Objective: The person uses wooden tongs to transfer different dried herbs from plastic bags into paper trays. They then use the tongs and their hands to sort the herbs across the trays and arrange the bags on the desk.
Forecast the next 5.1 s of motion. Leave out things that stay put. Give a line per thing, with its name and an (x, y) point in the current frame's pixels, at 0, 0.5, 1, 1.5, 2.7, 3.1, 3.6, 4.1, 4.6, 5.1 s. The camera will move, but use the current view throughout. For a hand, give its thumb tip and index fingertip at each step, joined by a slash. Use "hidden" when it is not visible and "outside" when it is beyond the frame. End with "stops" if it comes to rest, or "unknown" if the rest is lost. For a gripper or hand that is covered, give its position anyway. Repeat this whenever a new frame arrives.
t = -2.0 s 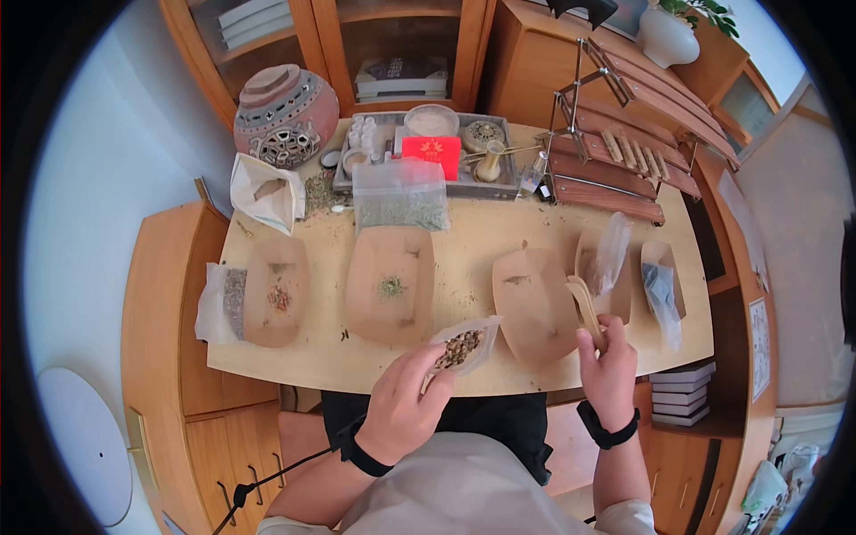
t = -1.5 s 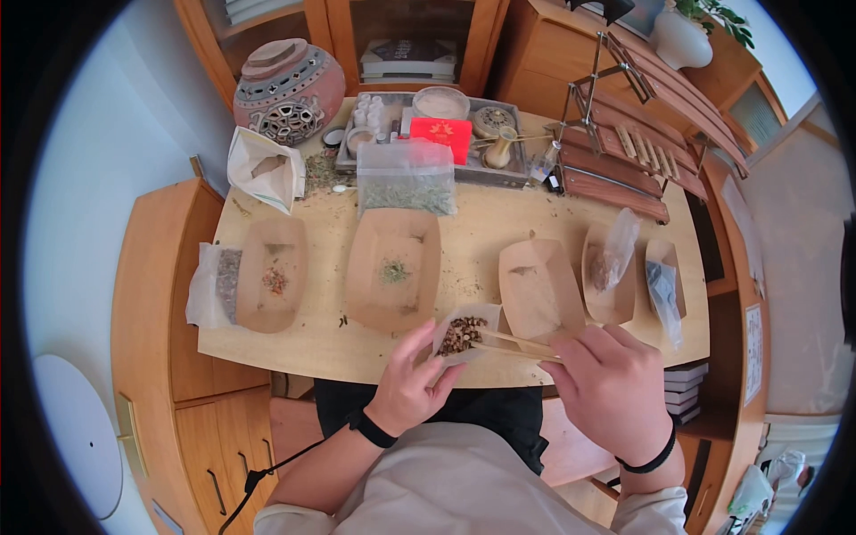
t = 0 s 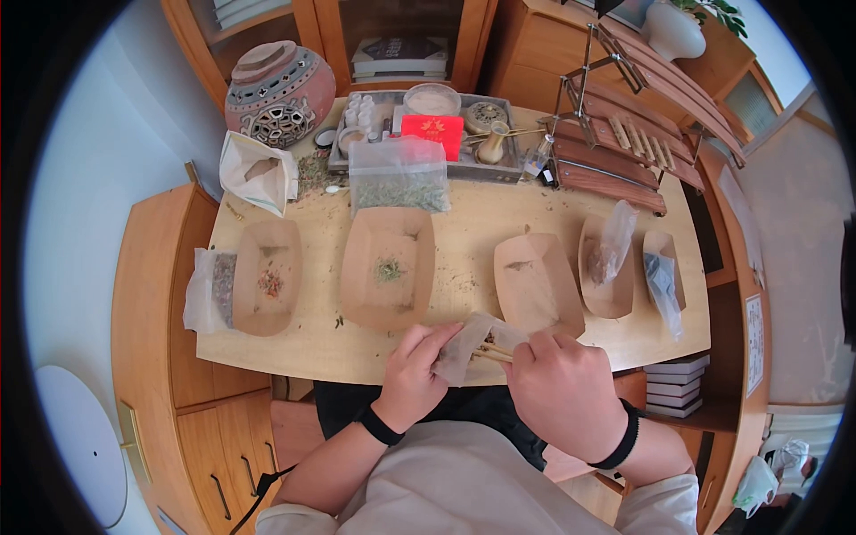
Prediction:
wooden tongs: (495, 353) (524, 330) (559, 323) (572, 303) (521, 334) (541, 331) (572, 301) (533, 315) (571, 296) (600, 274)
plastic bag of chopped brown herbs: (471, 348) (482, 328) (477, 319) (474, 318) (481, 331) (480, 326) (479, 326) (476, 334) (494, 304) (546, 294)
left hand: (443, 356)/(458, 325) (448, 347)/(460, 312) (454, 345)/(456, 310) (452, 345)/(448, 312) (454, 346)/(460, 314) (452, 347)/(457, 314) (449, 348)/(455, 315) (451, 349)/(456, 317) (493, 336)/(480, 294) (553, 339)/(546, 290)
right hand: (535, 378)/(540, 377) (546, 353)/(565, 358) (580, 344)/(596, 348) (590, 320)/(601, 324) (546, 352)/(564, 355) (572, 352)/(589, 351) (592, 321)/(602, 321) (558, 346)/(564, 326) (551, 334)/(565, 301) (563, 315)/(573, 291)

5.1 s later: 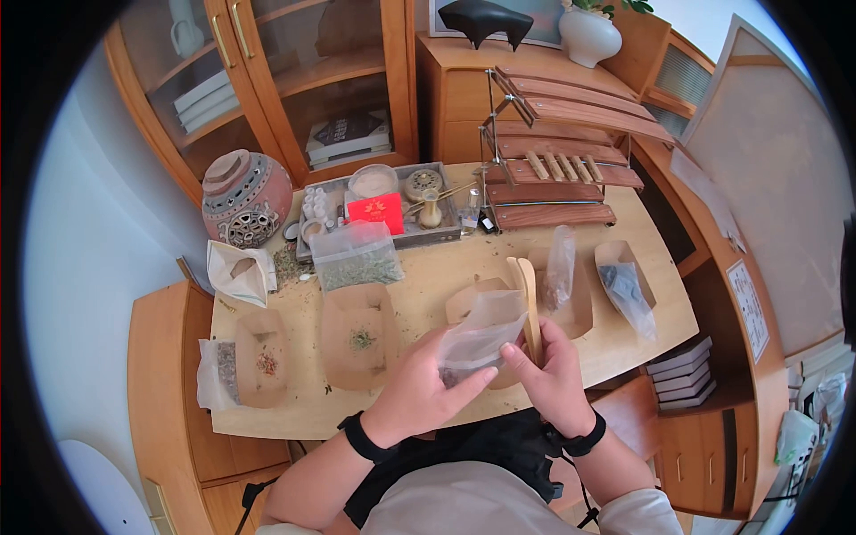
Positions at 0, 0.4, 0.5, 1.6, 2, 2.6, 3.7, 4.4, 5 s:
wooden tongs: (528, 305) (542, 299) (547, 300) (518, 338) (505, 344) (588, 299) (610, 320) (470, 411) (446, 419)
plastic bag of chopped brown herbs: (481, 334) (489, 324) (465, 281) (450, 245) stops
plastic bag of reddish bark slices: (558, 269) (558, 269) (558, 269) (558, 269) (558, 269) (558, 269) (425, 388) (420, 416) (427, 424)
wide brown paper tray: (484, 328) (484, 328) (484, 328) (483, 327) (463, 333) (467, 326) stops
left hand: (488, 371)/(478, 331) (471, 311)/(464, 315) (453, 268)/(447, 272) (434, 236)/(422, 218) (430, 232)/(411, 211) (502, 322)/(485, 309) (421, 394)/(414, 358) (430, 427)/(385, 376) (421, 420)/(406, 394)
right hand: (499, 348)/(508, 325) (515, 339)/(524, 318) (525, 335)/(533, 313) (519, 365)/(525, 350) (506, 367)/(509, 359) (583, 325)/(600, 317) (595, 341)/(602, 337) (503, 429)/(501, 405) (478, 436)/(469, 402)

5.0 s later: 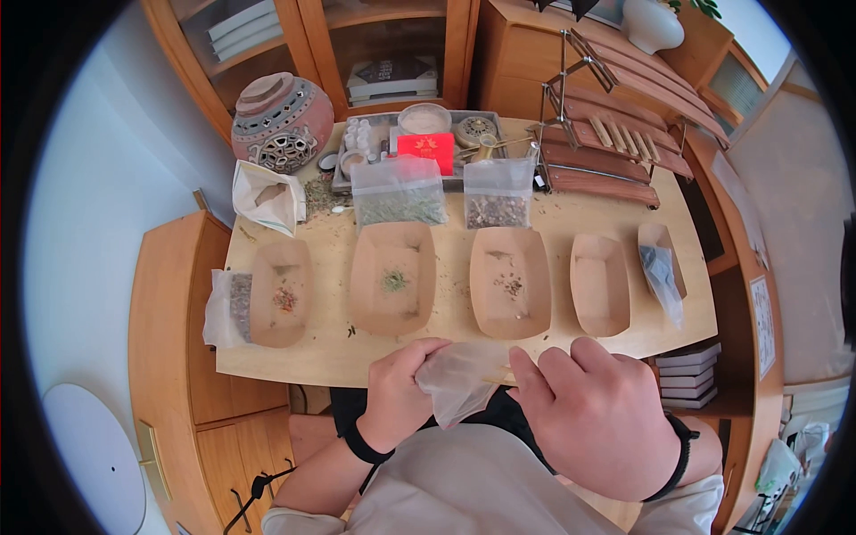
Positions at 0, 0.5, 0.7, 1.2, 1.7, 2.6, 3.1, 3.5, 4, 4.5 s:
wooden tongs: (502, 376) (524, 372) (532, 354) (555, 326) (622, 279) (571, 354) (553, 350) (550, 354) (548, 340) (560, 338)
plastic bag of reddish bark slices: (461, 380) (488, 366) (486, 353) (487, 330) (470, 323) (487, 345) (489, 366) (489, 371) (496, 352) (501, 352)
left hand: (458, 376)/(447, 344) (472, 367)/(464, 343) (474, 361)/(462, 335) (497, 363)/(472, 329) (488, 358)/(458, 332) (493, 363)/(467, 333) (489, 368)/(471, 332) (493, 377)/(470, 337) (495, 370)/(472, 319) (501, 375)/(475, 320)
right hand: (533, 398)/(531, 359) (562, 391)/(567, 389) (575, 371)/(583, 370) (594, 346)/(608, 340) (647, 297)/(651, 297) (609, 375)/(615, 351) (593, 372)/(586, 342) (599, 373)/(606, 373) (589, 353)/(596, 348) (597, 346)/(608, 338)

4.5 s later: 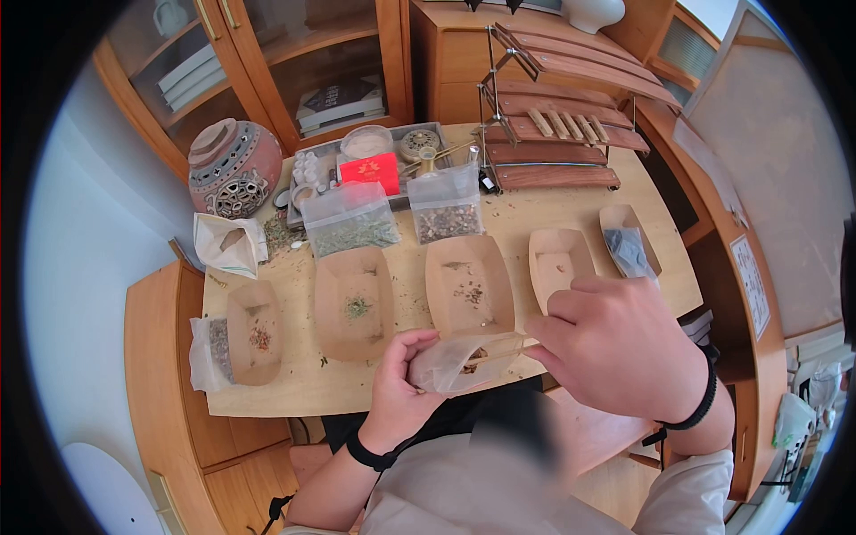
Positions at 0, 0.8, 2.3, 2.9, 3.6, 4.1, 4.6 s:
wooden tongs: (506, 346) (493, 345) (519, 323) (535, 321) (543, 332) (565, 317) (599, 273)
plastic bag of reddish bark slices: (461, 364) (453, 362) (462, 339) (462, 335) (473, 340) (468, 345) (463, 351)
left hand: (466, 386)/(432, 335) (451, 381)/(436, 336) (460, 362)/(440, 321) (457, 363)/(440, 326) (468, 368)/(459, 336) (467, 376)/(462, 342) (457, 382)/(450, 351)
right hand: (547, 349)/(557, 339) (553, 359)/(539, 334) (569, 328)/(586, 328) (582, 326)/(594, 322) (590, 335)/(599, 332) (617, 324)/(624, 316) (624, 280)/(626, 284)

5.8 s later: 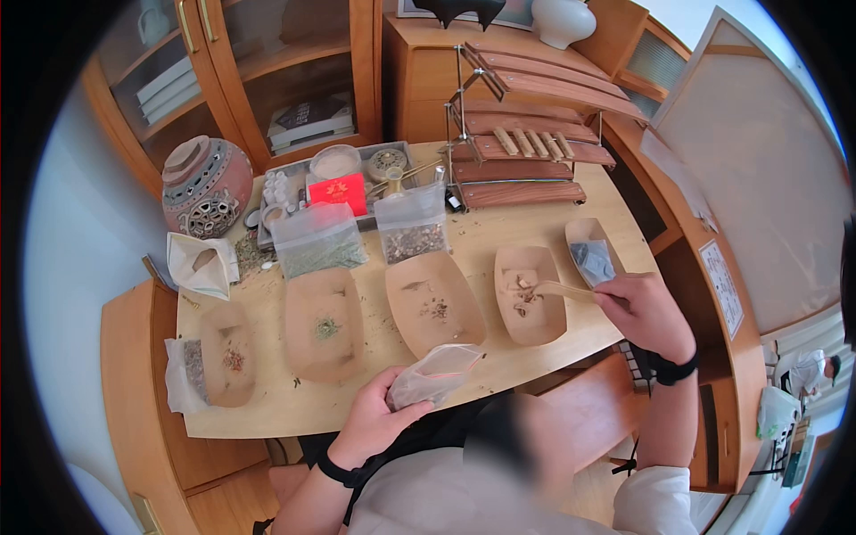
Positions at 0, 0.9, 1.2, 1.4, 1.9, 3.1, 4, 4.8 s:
wooden tongs: (568, 292) (496, 342) (475, 347) (516, 246) (514, 178) (551, 195) (644, 238) (566, 246)
plastic bag of reddish bark slices: (433, 376) (444, 379) (457, 379) (497, 284) (510, 209) (521, 215) stops
plastic bag of dark herbs: (593, 262) (593, 262) (593, 262) (593, 262) (593, 262) (593, 262) (614, 251) (469, 347)
left hand: (430, 405)/(422, 377) (440, 411)/(435, 379) (453, 408)/(447, 370) (439, 411)/(434, 377) (435, 417)/(438, 393) (431, 412)/(434, 391) (429, 410)/(432, 391) (452, 399)/(448, 356)
right hand: (602, 302)/(599, 297) (536, 354)/(535, 331) (502, 363)/(496, 346) (544, 267)/(539, 248) (537, 194)/(531, 180) (575, 206)/(564, 187) (640, 248)/(645, 242) (548, 305)/(547, 287)

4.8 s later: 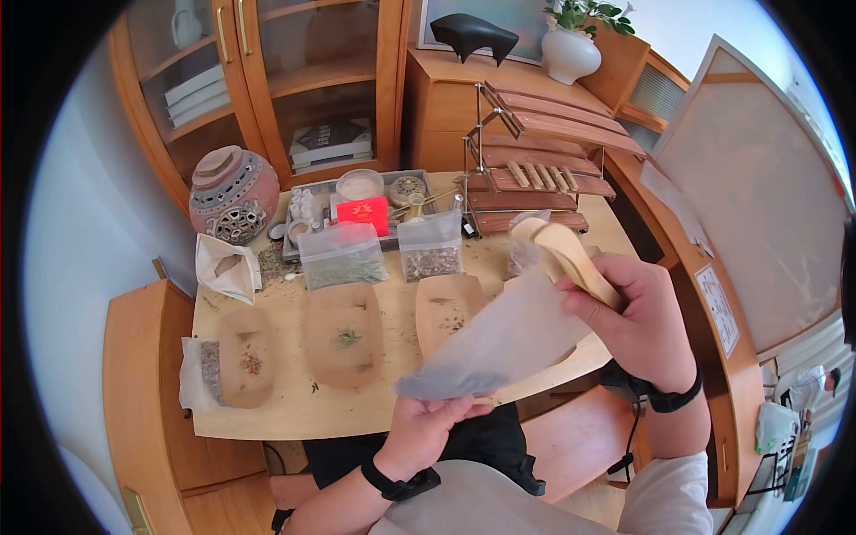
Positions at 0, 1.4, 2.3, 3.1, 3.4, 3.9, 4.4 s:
wooden tongs: (572, 261) (550, 296) (572, 349) (558, 363) (534, 365) (533, 370) (534, 372)
plastic bag of dark herbs: (495, 341) (471, 343) (457, 352) (472, 365) (471, 368) (470, 375) (469, 376)
left hand: (470, 398)/(466, 362) (437, 379)/(424, 345) (420, 372)/(417, 342) (436, 384)/(421, 352) (436, 388)/(415, 361) (432, 398)/(406, 372) (418, 392)/(408, 371)
right hand: (558, 308)/(558, 294) (527, 362)/(527, 322) (609, 360)/(606, 339) (572, 377)/(572, 359) (563, 376)/(564, 362) (563, 378)/(559, 363) (562, 379)/(563, 369)

